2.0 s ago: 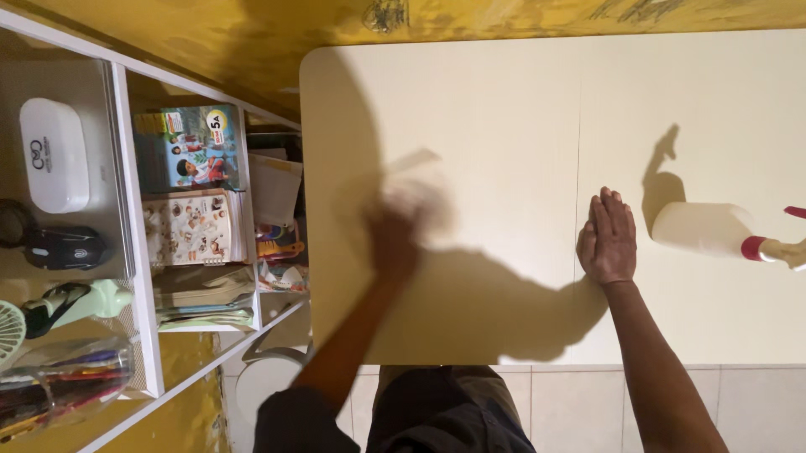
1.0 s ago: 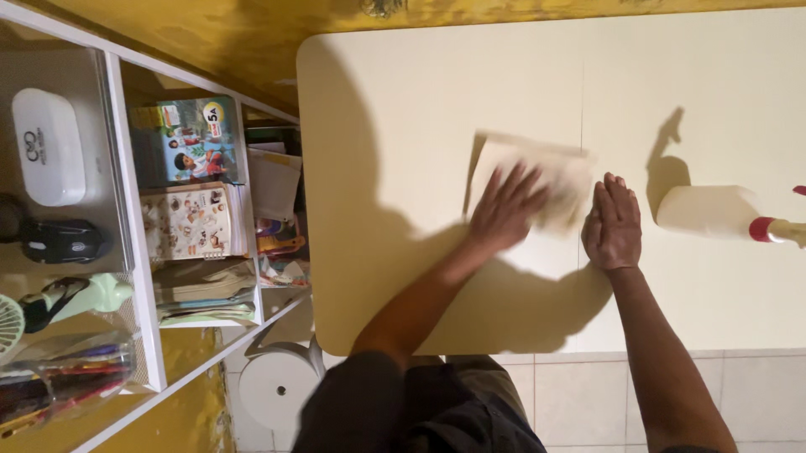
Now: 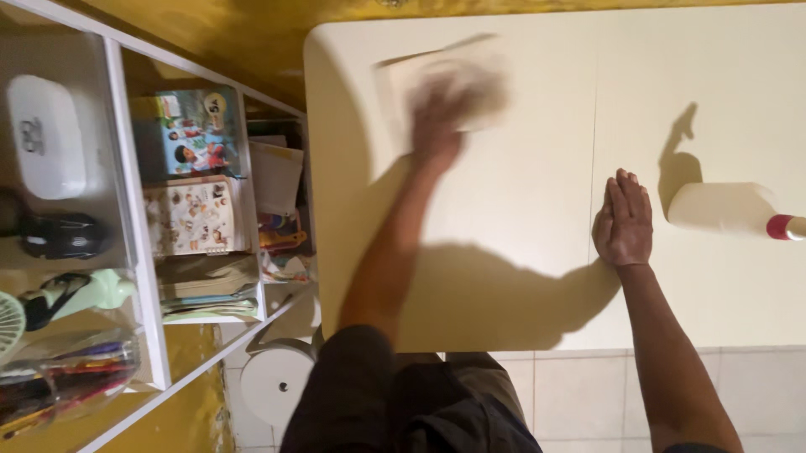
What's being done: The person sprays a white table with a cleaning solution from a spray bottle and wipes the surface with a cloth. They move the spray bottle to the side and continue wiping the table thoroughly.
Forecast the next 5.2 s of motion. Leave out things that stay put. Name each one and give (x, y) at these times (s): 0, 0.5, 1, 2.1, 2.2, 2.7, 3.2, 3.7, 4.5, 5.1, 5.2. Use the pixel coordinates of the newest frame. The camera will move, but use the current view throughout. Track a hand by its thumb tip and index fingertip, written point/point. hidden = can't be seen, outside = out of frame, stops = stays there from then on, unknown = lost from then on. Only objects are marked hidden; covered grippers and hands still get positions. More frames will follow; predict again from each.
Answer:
folded beige cleaning cloth: (445, 88) (517, 229) (378, 230) (568, 215) (548, 167) (500, 314) (346, 240) (531, 267) (441, 222) (540, 284) (485, 226)
left hand: (452, 129)/(470, 98) (506, 254)/(531, 232) (410, 233)/(420, 203) (550, 247)/(579, 223) (536, 195)/(559, 169) (492, 335)/(508, 308) (395, 248)/(402, 215) (514, 289)/(543, 272) (446, 254)/(462, 229) (518, 303)/(548, 283) (480, 253)/(505, 232)
right hand: (609, 208)/(612, 181) (610, 208)/(614, 179) (608, 206)/(613, 176) (616, 313)/(623, 280) (616, 313)/(623, 281) (609, 302)/(619, 271) (618, 309)/(621, 278) (623, 335)/(627, 314) (590, 337)/(596, 318) stops

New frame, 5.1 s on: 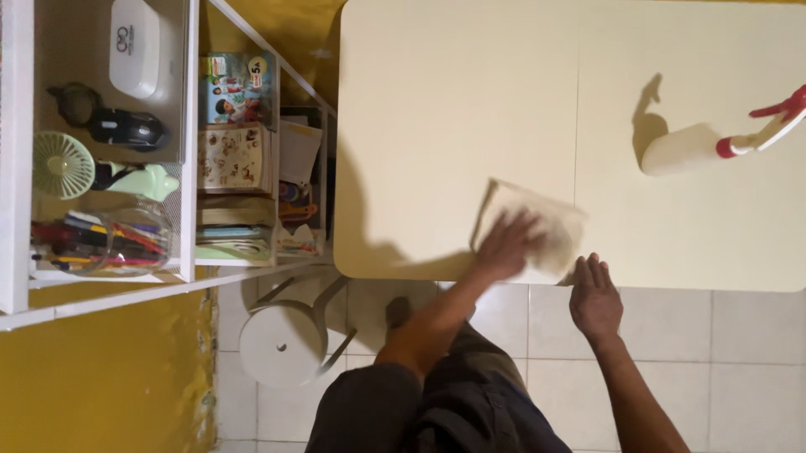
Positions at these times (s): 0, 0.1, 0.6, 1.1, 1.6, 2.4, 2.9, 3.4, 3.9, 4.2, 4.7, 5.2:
folded beige cleaning cloth: (530, 228) (483, 176) (476, 238) (383, 213) (391, 51) (426, 117) (426, 181) (450, 57) (535, 97) (409, 95) (497, 37) (544, 46)
left hand: (511, 246)/(537, 226) (479, 201)/(500, 180) (473, 252)/(485, 227) (395, 223)/(397, 189) (403, 95)/(412, 61) (438, 147)/(439, 113) (350, 151)/(342, 130) (352, 113)/(339, 100) (359, 123)/(343, 104) (353, 123)/(335, 99) stops
right hand: (580, 280)/(583, 256) (580, 278)/(582, 253) (584, 274)/(584, 250) (585, 269)/(589, 255) (579, 273)/(586, 258) (441, 145)/(447, 129) (384, 204)/(411, 167) (404, 90)/(435, 48) (478, 104)/(525, 77) (372, 124)/(394, 75) (435, 59)/(481, 23) (488, 60)/(531, 27)

